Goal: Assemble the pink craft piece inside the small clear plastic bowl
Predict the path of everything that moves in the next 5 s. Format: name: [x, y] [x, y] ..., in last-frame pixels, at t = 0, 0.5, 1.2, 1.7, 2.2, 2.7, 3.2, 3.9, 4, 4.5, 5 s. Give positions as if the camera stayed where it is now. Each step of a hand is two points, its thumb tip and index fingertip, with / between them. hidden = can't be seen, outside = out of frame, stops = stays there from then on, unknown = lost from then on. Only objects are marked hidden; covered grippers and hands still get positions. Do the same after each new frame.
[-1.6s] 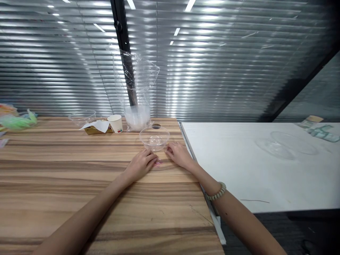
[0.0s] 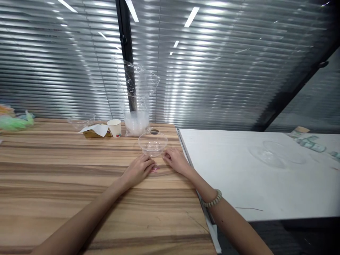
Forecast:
right hand: [164, 157]/[166, 158] [164, 158]/[165, 159] [165, 157]/[165, 158] [165, 157]/[165, 157] [164, 157]/[165, 158] [164, 158]/[165, 158] [164, 158]/[164, 158] [164, 159]/[163, 157] [163, 159]/[162, 155] [159, 159]/[156, 156] [157, 162]/[154, 162]

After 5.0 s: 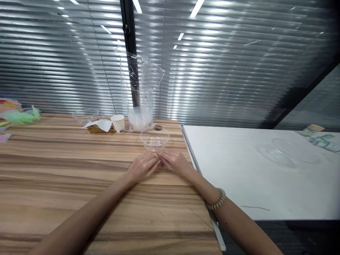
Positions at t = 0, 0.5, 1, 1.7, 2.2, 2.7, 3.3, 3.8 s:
right hand: [161, 158]/[157, 158] [161, 160]/[157, 160] [161, 160]/[159, 162] stops

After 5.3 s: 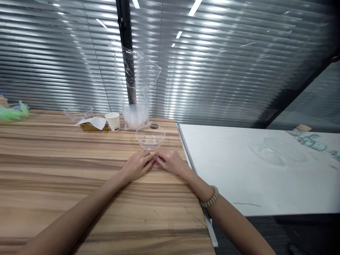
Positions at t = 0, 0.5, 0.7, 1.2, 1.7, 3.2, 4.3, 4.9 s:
right hand: [157, 157]/[158, 161] [157, 157]/[156, 160] [157, 158]/[157, 161] [157, 158]/[157, 161] [157, 159]/[157, 162] [157, 160]/[156, 161] [174, 139]/[170, 139] [178, 135]/[173, 137]

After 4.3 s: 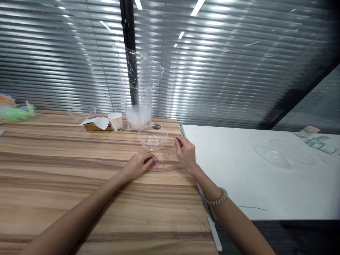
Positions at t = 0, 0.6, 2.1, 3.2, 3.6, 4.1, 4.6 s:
small clear plastic bowl: [154, 139] [154, 139] [154, 139] [152, 139] [153, 140] [147, 149] [144, 145]
left hand: [155, 158]/[156, 162] [154, 168]/[155, 166] [152, 156]/[151, 155] [145, 144]/[142, 142] [142, 142]/[142, 141] [141, 145]/[148, 142] [150, 153]/[154, 150]
right hand: [177, 140]/[172, 140] [181, 136]/[176, 138] [168, 145]/[163, 145] [167, 140]/[163, 138] [165, 141]/[162, 141] [161, 148]/[155, 146] [168, 152]/[166, 153]

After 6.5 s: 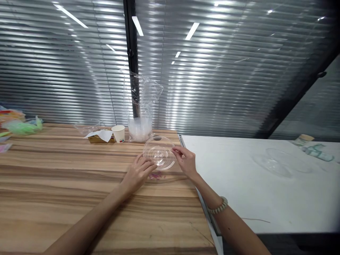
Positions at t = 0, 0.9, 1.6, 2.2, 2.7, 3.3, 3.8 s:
small clear plastic bowl: [159, 154] [151, 152] [153, 152] [158, 154] stops
left hand: [154, 169]/[157, 168] [146, 160]/[151, 161] [149, 164]/[154, 163] [150, 166]/[156, 166] [153, 167]/[158, 168] stops
right hand: [174, 151]/[171, 150] [173, 152]/[171, 149] [169, 165]/[168, 168] [177, 149]/[174, 149] [172, 154]/[169, 152] stops

